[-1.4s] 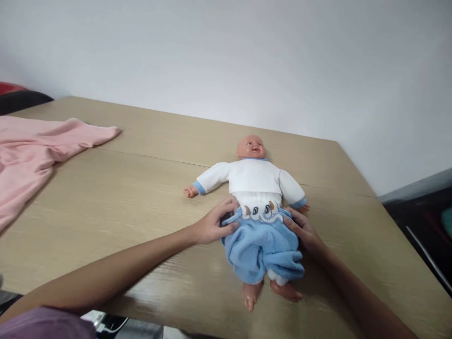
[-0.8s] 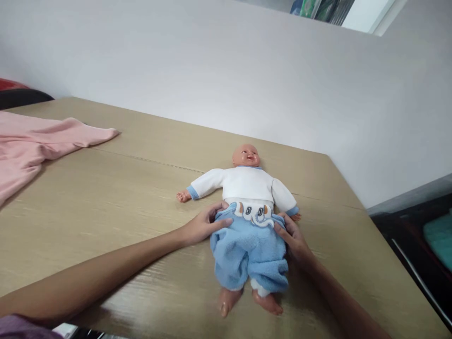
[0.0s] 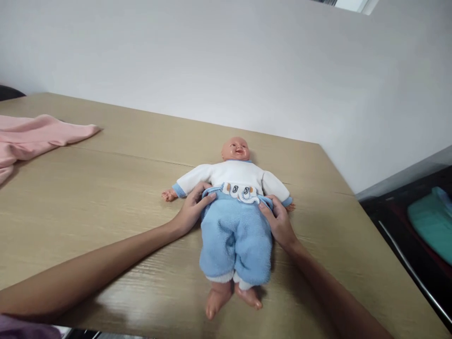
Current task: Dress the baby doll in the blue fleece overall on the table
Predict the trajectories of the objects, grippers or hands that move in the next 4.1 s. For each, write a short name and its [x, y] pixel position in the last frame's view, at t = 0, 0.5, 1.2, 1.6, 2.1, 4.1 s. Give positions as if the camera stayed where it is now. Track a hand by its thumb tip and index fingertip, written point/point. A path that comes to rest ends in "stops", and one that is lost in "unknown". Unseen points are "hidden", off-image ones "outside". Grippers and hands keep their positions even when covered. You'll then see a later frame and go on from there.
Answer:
baby doll in white top: [237, 176] [237, 176] [237, 176] [237, 176] [237, 176] [222, 178]
blue fleece overall: [237, 231] [238, 227] [236, 230] [235, 217] [234, 217] [232, 226]
left hand: [219, 193]/[213, 195] [216, 195]/[214, 196] [214, 189]/[210, 193] [216, 180]/[211, 182] [213, 182]/[209, 185] [206, 181]/[206, 182]
right hand: [259, 201]/[261, 205] [265, 200]/[262, 201] [264, 206]/[264, 207] [261, 188]/[263, 193] [263, 192]/[264, 198] [195, 172]/[191, 167]

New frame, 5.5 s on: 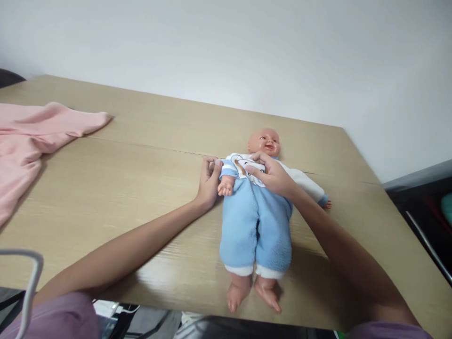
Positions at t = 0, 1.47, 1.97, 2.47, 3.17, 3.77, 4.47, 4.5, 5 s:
right hand: [244, 167]/[250, 166] [259, 160]/[263, 162] [263, 160]/[265, 161] [264, 161]/[267, 161] [264, 162]/[265, 163] [293, 189]/[294, 175] [313, 197]/[325, 184] [313, 197]/[325, 184] [294, 183]/[307, 175]

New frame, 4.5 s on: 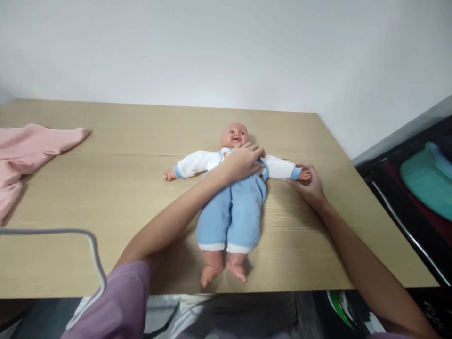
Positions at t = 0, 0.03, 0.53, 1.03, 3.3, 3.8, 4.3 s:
left hand: [262, 167]/[263, 161] [262, 167]/[262, 162] [264, 171]/[267, 169] [266, 163]/[259, 161] [244, 155]/[250, 150] [252, 156]/[253, 153] [262, 173]/[260, 172]
right hand: [284, 181]/[295, 168] [284, 181]/[295, 168] [264, 170]/[274, 161] [259, 181]/[260, 176] [265, 184]/[265, 162] [274, 174]/[277, 162] [261, 182]/[265, 186]

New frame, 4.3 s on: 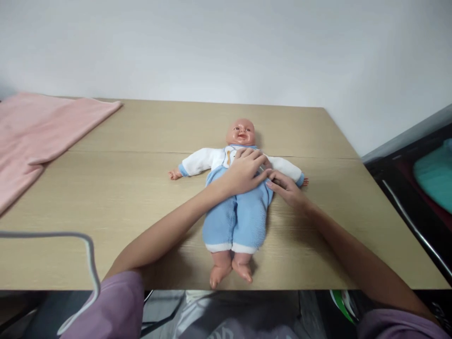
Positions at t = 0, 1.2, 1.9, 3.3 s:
left hand: [269, 170]/[267, 170] [216, 170]/[212, 173] [219, 167]/[215, 169] [274, 172]/[277, 154]
right hand: [267, 179]/[272, 184] [267, 174]/[268, 178] [266, 173]/[267, 176] [283, 175]/[298, 154]

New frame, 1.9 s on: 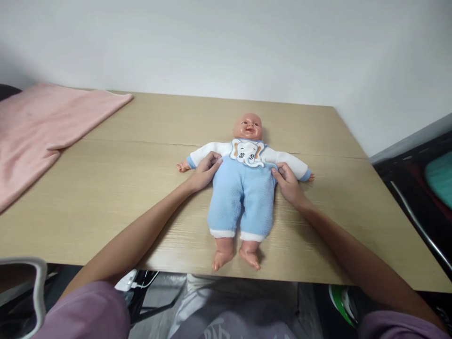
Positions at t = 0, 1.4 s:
left hand: [225, 160]/[220, 162] [279, 167]/[283, 150]
right hand: [271, 168]/[272, 172] [288, 170]/[304, 150]

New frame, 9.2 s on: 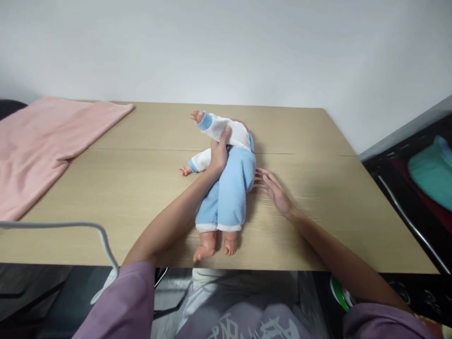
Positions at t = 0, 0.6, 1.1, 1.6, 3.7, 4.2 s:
baby doll in white top: [234, 148] [243, 157] [245, 158] [250, 158] outside hidden
blue fleece overall: [229, 186] [239, 193] [240, 189] [242, 195] outside hidden
left hand: [229, 126]/[231, 124] [267, 167]/[269, 144] [219, 149]/[213, 159] [234, 154]/[229, 158] outside unknown
right hand: [263, 174]/[254, 170] [290, 157]/[275, 159] [277, 163]/[270, 166] [271, 175]/[273, 166] unknown

